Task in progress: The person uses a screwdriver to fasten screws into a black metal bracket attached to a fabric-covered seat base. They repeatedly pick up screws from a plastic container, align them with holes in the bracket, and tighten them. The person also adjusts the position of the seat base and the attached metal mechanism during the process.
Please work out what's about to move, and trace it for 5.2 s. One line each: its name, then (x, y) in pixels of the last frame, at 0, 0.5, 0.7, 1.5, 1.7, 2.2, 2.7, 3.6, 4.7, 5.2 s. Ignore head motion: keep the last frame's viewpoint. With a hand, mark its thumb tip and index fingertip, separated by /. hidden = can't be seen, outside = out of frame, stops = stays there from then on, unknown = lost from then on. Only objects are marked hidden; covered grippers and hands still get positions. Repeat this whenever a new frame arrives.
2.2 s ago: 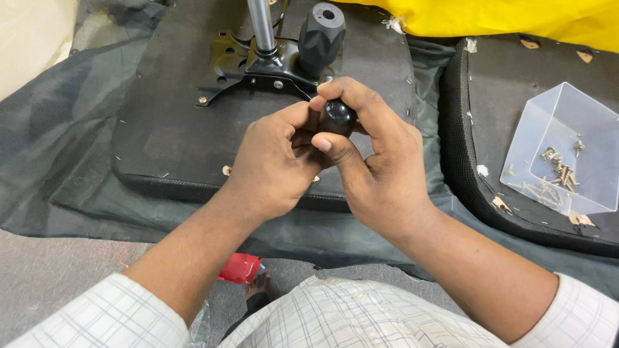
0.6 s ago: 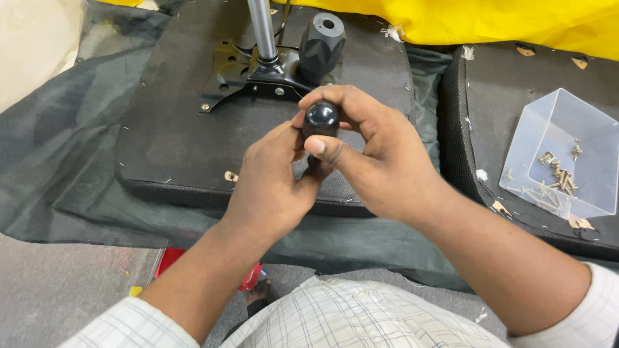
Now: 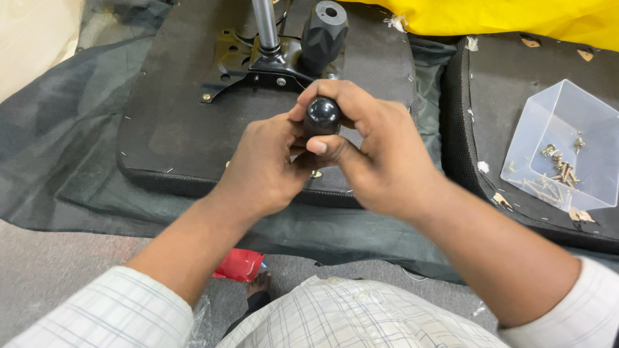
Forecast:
black-handled screwdriver: (321, 122) (331, 153) (333, 141) (331, 122) (329, 126) (325, 132) (324, 135) (327, 137) (335, 127) (330, 126)
left hand: (330, 154)/(325, 134) (343, 176)/(333, 148) (318, 182)/(291, 138) (300, 221)/(313, 166) stops
right hand: (312, 143)/(307, 104) (311, 126)/(292, 134) (327, 116)/(312, 148) (336, 65)/(316, 115) (320, 92)/(295, 107) (317, 102)/(319, 142) (313, 100)/(318, 143) (325, 94)/(319, 138) (330, 92)/(332, 132) (336, 80)/(322, 124)

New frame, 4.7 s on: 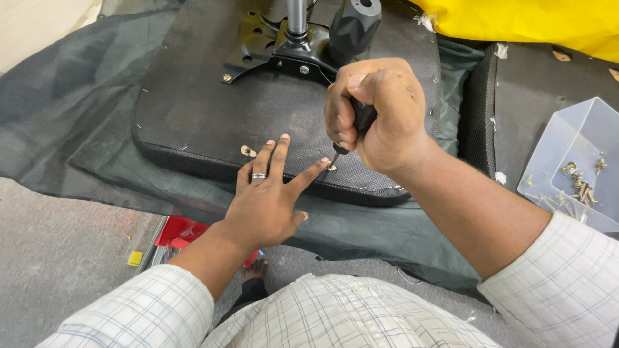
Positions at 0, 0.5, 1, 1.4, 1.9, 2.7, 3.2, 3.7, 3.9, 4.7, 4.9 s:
black-handled screwdriver: (360, 120) (355, 119) (349, 128) (355, 120) (359, 125) (346, 130) (452, 93) (456, 113) (451, 113) (412, 128) (409, 141)
brass screw: (332, 167) (333, 168) (334, 168) (335, 167) (336, 168) (336, 166) (293, 141) stops
left hand: (306, 216)/(329, 159) (305, 218)/(330, 161) (305, 217)/(329, 162) (307, 217)/(331, 162) (304, 220)/(331, 163) (309, 215)/(330, 159) (310, 202)/(317, 151) (337, 194)/(356, 157) (336, 194)/(361, 161) (385, 160)/(386, 149) (384, 160)/(393, 158)
right hand: (362, 83)/(355, 125) (369, 72)/(347, 116) (346, 115)/(304, 126) (347, 87)/(347, 128) (357, 85)/(349, 126) (349, 89)/(337, 123) (516, 26)/(477, 55) (523, 64)/(478, 90) (504, 74)/(471, 94) (411, 103)/(407, 133) (395, 114)/(398, 146)

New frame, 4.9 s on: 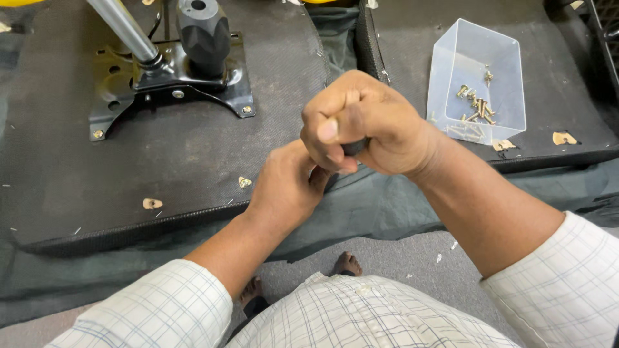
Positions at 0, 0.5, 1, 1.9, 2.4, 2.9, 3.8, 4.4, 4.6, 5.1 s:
black-handled screwdriver: (354, 145) (364, 126) (355, 140) (408, 83) (414, 41) (403, 42) (239, 132) (168, 174) (165, 172) (171, 171)
brass screw: hidden hidden hidden hidden hidden hidden (387, 86) (208, 198) (206, 197) (203, 204)
left hand: (338, 166)/(346, 160) (343, 160)/(333, 158) (340, 167)/(337, 163) (383, 123)/(370, 131) (416, 82)/(402, 92) (412, 91)/(395, 98) (255, 174)/(241, 203) (186, 226)/(180, 227) (188, 226)/(180, 223) (193, 225)/(186, 222)
right hand: (330, 135)/(346, 161) (352, 103)/(353, 133) (367, 90)/(346, 136) (482, 12)/(417, 49) (453, 69)/(445, 67) (420, 94)/(413, 87) (360, 96)/(361, 88) (213, 191)/(216, 188) (212, 193)/(212, 189) (207, 207)/(208, 197)

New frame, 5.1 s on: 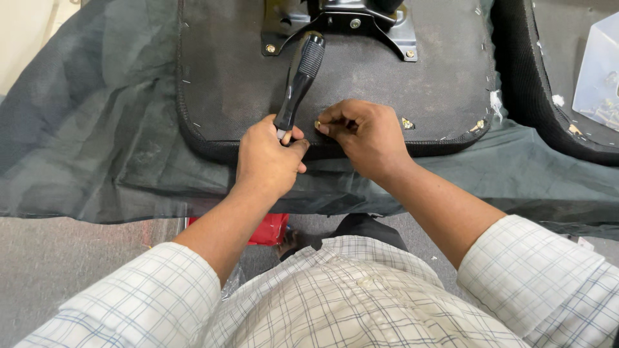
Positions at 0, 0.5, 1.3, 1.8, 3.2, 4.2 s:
black-handled screwdriver: (299, 85) (297, 86) (404, 45) (408, 55) (381, 73) (358, 55)
brass screw: (318, 125) (318, 126) (323, 133) (318, 132) (322, 134) (319, 141)
left hand: (305, 143)/(298, 138) (306, 146)/(297, 140) (325, 145)/(317, 122) (320, 138)/(319, 126) (325, 137)/(323, 128) (325, 138)/(321, 131)
right hand: (322, 129)/(324, 120) (320, 135)/(325, 123) (386, 44)/outside (369, 72)/(457, 2) (354, 97)/(409, 26) (348, 71)/(380, 36)

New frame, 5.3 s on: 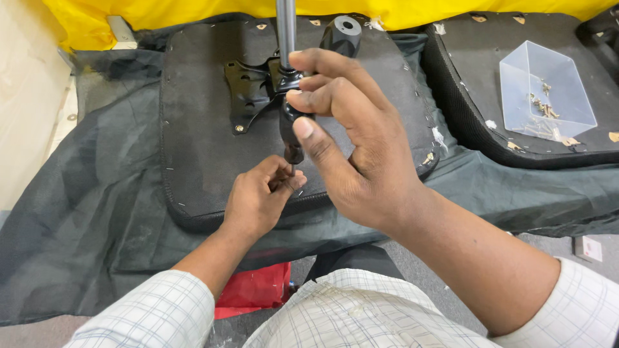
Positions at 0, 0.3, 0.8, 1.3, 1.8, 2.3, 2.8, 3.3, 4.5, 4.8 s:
left hand: (304, 179)/(292, 180) (301, 181)/(298, 175) (307, 175)/(295, 153) (301, 171)/(290, 156) (301, 156)/(299, 135) (292, 160)/(297, 130) (308, 164)/(299, 138) (304, 162)/(293, 145) (307, 152)/(293, 126) (310, 160)/(300, 115)
right hand: (297, 126)/(301, 110) (277, 136)/(297, 116) (283, 144)/(311, 129) (291, 135)/(311, 123) (305, 123)/(306, 111) (305, 120)/(308, 107) (306, 132)/(294, 115) (288, 137)/(295, 117) (306, 124)/(311, 113) (295, 135)/(306, 115)

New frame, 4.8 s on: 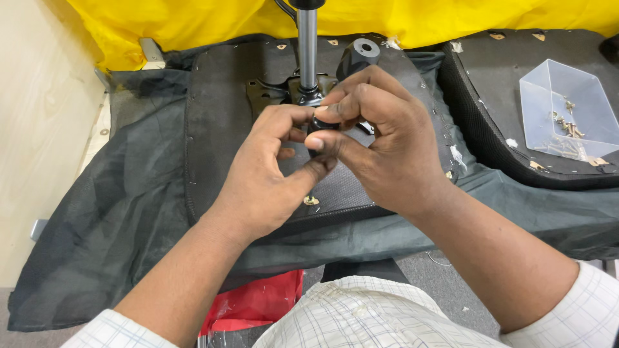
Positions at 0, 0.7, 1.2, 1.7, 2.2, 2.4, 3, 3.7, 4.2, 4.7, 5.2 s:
black-handled screwdriver: (320, 130) (322, 127) (329, 129) (313, 122) (309, 123) (306, 118) (303, 129) (311, 136) (307, 128) (309, 135) (306, 137)
brass screw: (310, 199) (313, 192) (327, 183) (312, 172) (298, 161) (293, 158) hidden hidden hidden hidden hidden
left hand: (328, 163)/(319, 120) (329, 157)/(316, 118) (331, 154)/(324, 117) (319, 168)/(319, 110) (308, 156)/(315, 102) (308, 141)/(305, 93) (314, 154)/(301, 105) (312, 161)/(306, 113) (306, 156)/(306, 108) (303, 154)/(303, 105) (313, 168)/(305, 120)
right hand: (314, 139)/(325, 119) (323, 138)/(336, 119) (316, 147)/(330, 114) (289, 137)/(313, 113) (291, 134)/(306, 109) (308, 126)/(311, 105) (308, 134)/(324, 125) (308, 146)/(318, 127) (311, 143)/(328, 132) (314, 150)/(312, 129) (312, 144)/(308, 115)

